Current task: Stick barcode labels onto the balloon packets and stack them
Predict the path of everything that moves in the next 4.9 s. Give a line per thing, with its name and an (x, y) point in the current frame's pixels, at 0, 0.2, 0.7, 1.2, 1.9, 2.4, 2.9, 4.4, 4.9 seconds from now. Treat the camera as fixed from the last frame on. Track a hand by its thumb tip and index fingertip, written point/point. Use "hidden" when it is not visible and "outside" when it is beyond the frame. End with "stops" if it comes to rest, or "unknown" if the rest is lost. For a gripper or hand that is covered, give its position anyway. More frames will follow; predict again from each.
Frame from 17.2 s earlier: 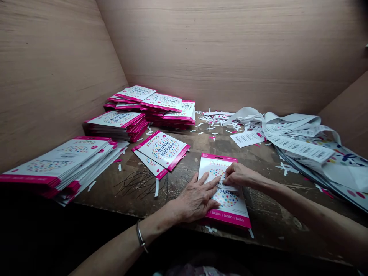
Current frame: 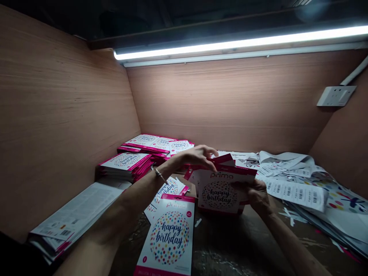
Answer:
stack of pink birthday balloon packets: (220, 189) (220, 190) (227, 196) (237, 201) (236, 207) (229, 199) (230, 199) (231, 201) (213, 206)
left hand: (209, 165)/(216, 159) (194, 161)/(201, 153) (208, 191)/(210, 174) (207, 194)/(213, 186) (207, 185)/(219, 173) (221, 213)/(208, 181) (221, 214)/(210, 188) (221, 216)/(208, 187) (208, 201)/(207, 190)
right hand: (235, 186)/(236, 177) (235, 186)/(237, 177) (244, 193)/(244, 188) (253, 193)/(251, 186) (249, 194)/(248, 192) (237, 212)/(235, 205) (231, 215)/(232, 207) (228, 220)/(231, 210) (215, 194)/(214, 195)

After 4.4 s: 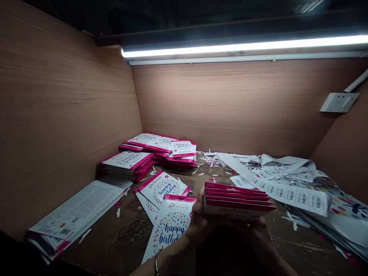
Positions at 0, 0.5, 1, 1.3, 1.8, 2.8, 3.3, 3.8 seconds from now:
stack of pink birthday balloon packets: (236, 204) (216, 208) (212, 204) (213, 203) (213, 205) (211, 200) (213, 206) (214, 208)
long strip of barcode labels: (290, 195) (290, 195) (299, 198) (302, 201) (304, 199) (295, 196) stops
white backing paper strip: hidden (239, 154) (239, 154) (239, 154) (239, 154) (224, 154) (213, 157) (210, 195)
left hand: (226, 219)/(213, 189) (212, 203)/(211, 192) (206, 202)/(204, 191) (205, 202)/(203, 193) (206, 202)/(204, 191) (204, 203)/(203, 195) (207, 199)/(207, 193) (208, 199)/(207, 193)
right hand: (232, 223)/(234, 213) (218, 196)/(217, 197) (226, 159)/(228, 156) (226, 162)/(229, 161) (227, 164)/(229, 164) (216, 157)/(217, 156) (224, 160)/(226, 162) (226, 192)/(228, 194)

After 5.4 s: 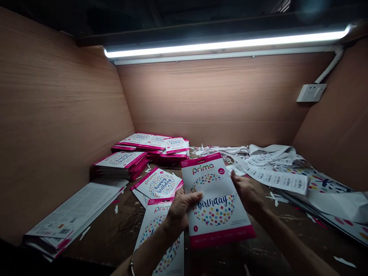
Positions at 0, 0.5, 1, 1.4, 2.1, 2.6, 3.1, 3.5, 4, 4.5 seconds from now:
stack of pink birthday balloon packets: (213, 199) (220, 203) (244, 217) (232, 229) stops
white backing paper strip: (214, 188) (221, 195) (237, 203) (229, 219) (226, 217) (232, 223) stops
white barcode label: hidden hidden hidden hidden outside outside outside outside outside (294, 248)
left hand: (205, 196)/(204, 185) (212, 192)/(208, 181) unknown
right hand: (229, 176)/(220, 186) (232, 195)/(230, 194) (250, 207)/(245, 207) (236, 219)/(245, 227) (236, 218)/(229, 201) (237, 218)/(232, 204) (248, 246)/(235, 224) (258, 245)/(246, 226) outside (311, 253)/(316, 267)

